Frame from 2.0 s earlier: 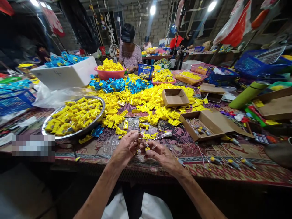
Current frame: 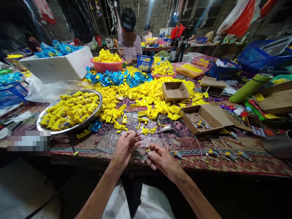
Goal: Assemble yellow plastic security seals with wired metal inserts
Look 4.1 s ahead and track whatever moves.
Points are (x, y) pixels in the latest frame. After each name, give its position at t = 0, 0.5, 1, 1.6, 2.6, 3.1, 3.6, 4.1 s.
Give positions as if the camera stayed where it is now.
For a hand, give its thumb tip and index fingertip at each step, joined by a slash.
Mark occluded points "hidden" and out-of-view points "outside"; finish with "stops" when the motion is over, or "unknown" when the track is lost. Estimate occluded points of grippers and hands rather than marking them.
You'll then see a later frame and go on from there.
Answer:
small wired metal motor with yellow cap: (149, 152) (148, 152) (151, 147) (152, 153) (258, 155) hidden hidden hidden
left hand: (137, 133)/(136, 134) (139, 133)/(139, 135) (146, 138)/(145, 138) (144, 135)/(145, 137) (148, 139)/(145, 136) (153, 141)/(148, 138) stops
right hand: (148, 151)/(146, 151) (146, 151)/(146, 150) (154, 137)/(148, 135) (148, 139)/(145, 142) (249, 142)/(247, 146) (214, 123)/(210, 125) (196, 120)/(197, 123) (208, 111)/(207, 114)

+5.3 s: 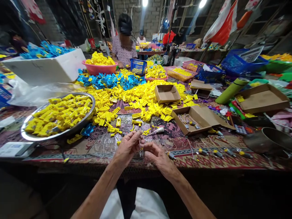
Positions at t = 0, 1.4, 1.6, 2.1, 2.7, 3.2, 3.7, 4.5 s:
small wired metal motor with yellow cap: (141, 148) (145, 155) (145, 156) (147, 154) (138, 143) (183, 155) (241, 147) hidden
left hand: (141, 133)/(142, 135) (135, 138)/(136, 140) (136, 138)/(137, 140) (140, 139)/(141, 140) (144, 141)/(143, 141) (156, 145)/(151, 136) (154, 144)/(149, 141) (150, 145)/(147, 144)
right hand: (143, 153)/(142, 150) (143, 156)/(141, 154) (142, 155)/(142, 155) (144, 154)/(145, 153) (139, 150)/(138, 149) (183, 145)/(179, 148) (241, 141)/(237, 142) (187, 116)/(189, 114)

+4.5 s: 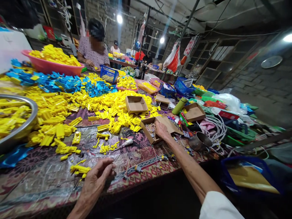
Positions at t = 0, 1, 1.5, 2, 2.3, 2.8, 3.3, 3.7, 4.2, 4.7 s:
small wired metal motor with yellow cap: hidden (156, 132) (155, 130) (124, 171) (123, 168) (120, 170) (109, 176) (108, 182) (96, 191) (95, 189)
left hand: (115, 165)/(113, 162) (114, 166)/(113, 164) (114, 162)/(112, 160) (120, 156)/(124, 152) (118, 160)/(122, 153) (116, 154)/(115, 158) (106, 150)/(105, 156) (99, 151)/(99, 156) (91, 155)/(94, 157) (85, 162)/(90, 157)
right hand: (153, 127)/(154, 124) (153, 126)/(154, 128) (158, 123)/(157, 126) (124, 156)/(126, 160) (118, 158)/(123, 161) (114, 159)/(118, 163) (111, 157)/(103, 170) (110, 172)/(101, 176) (100, 192)/(95, 188) (95, 192)/(91, 185)

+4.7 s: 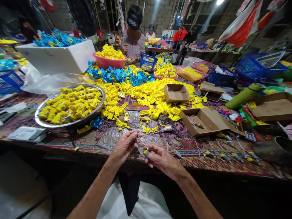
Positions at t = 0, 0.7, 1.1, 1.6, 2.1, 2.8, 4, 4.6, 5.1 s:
small wired metal motor with yellow cap: (146, 154) (149, 151) (150, 152) (150, 150) (151, 151) (144, 151) (212, 153) (211, 155) (215, 158)
left hand: (138, 134)/(140, 131) (138, 134)/(138, 132) (138, 133)/(138, 131) (140, 134)/(141, 133) (142, 135)/(143, 133) (145, 136)/(144, 134) (151, 142)/(148, 140) stops
right hand: (149, 155)/(144, 150) (149, 153)/(145, 149) (148, 152)/(148, 152) (148, 151)/(148, 151) (150, 151)/(150, 152) (147, 150)/(143, 140) (218, 149)/(214, 152) (210, 147)/(208, 149) (206, 123)/(203, 126)

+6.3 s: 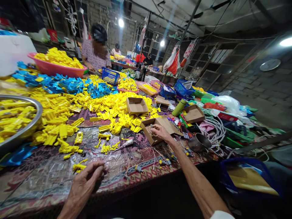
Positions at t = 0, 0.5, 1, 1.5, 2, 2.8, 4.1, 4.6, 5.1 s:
small wired metal motor with yellow cap: hidden hidden (152, 123) (110, 158) (111, 162) (107, 162) (96, 182) (97, 185) (97, 184)
small wired metal motor with yellow cap: hidden hidden (149, 133) (108, 167) (91, 177) (100, 179) (86, 187) (87, 183) (87, 183)
left hand: (105, 167)/(105, 165) (105, 167)/(104, 165) (115, 154)/(115, 151) (108, 160)/(108, 160) (87, 161)/(87, 166) (106, 160)/(108, 161) (85, 155)/(87, 158) (81, 160)/(83, 161) (81, 161)/(84, 161)
right hand: (151, 129)/(151, 129) (154, 125)/(155, 128) (149, 126)/(150, 129) (107, 162)/(110, 165) (117, 150)/(117, 150) (104, 166)/(103, 152) (95, 182)/(92, 175) (94, 185)/(93, 179) (93, 188)/(92, 183)

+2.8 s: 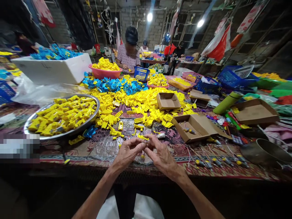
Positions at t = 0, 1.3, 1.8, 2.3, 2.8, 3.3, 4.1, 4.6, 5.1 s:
small wired metal motor with yellow cap: (147, 146) (140, 159) (140, 161) (141, 161) (136, 158) (142, 160) (143, 160) (142, 156) (144, 159)
small wired metal motor with yellow cap: (142, 158) (132, 161) (132, 159) (132, 159) (131, 158) (132, 159) (132, 159) (131, 156) (135, 159)
left hand: (147, 144)/(148, 145) (130, 137)/(131, 140) (127, 141)/(128, 142) (127, 141)/(129, 142) (131, 143)/(133, 144) (133, 143)/(135, 145) (137, 147)/(137, 147) (140, 152)/(140, 150) (139, 153)/(142, 152)
right hand: (145, 149)/(143, 137) (140, 159)/(136, 153) (139, 161)/(136, 157) (138, 162)/(136, 159) (139, 162)/(139, 161) (145, 155)/(139, 152) (141, 150)/(142, 157) (143, 153)/(144, 158) (145, 157)/(147, 163)

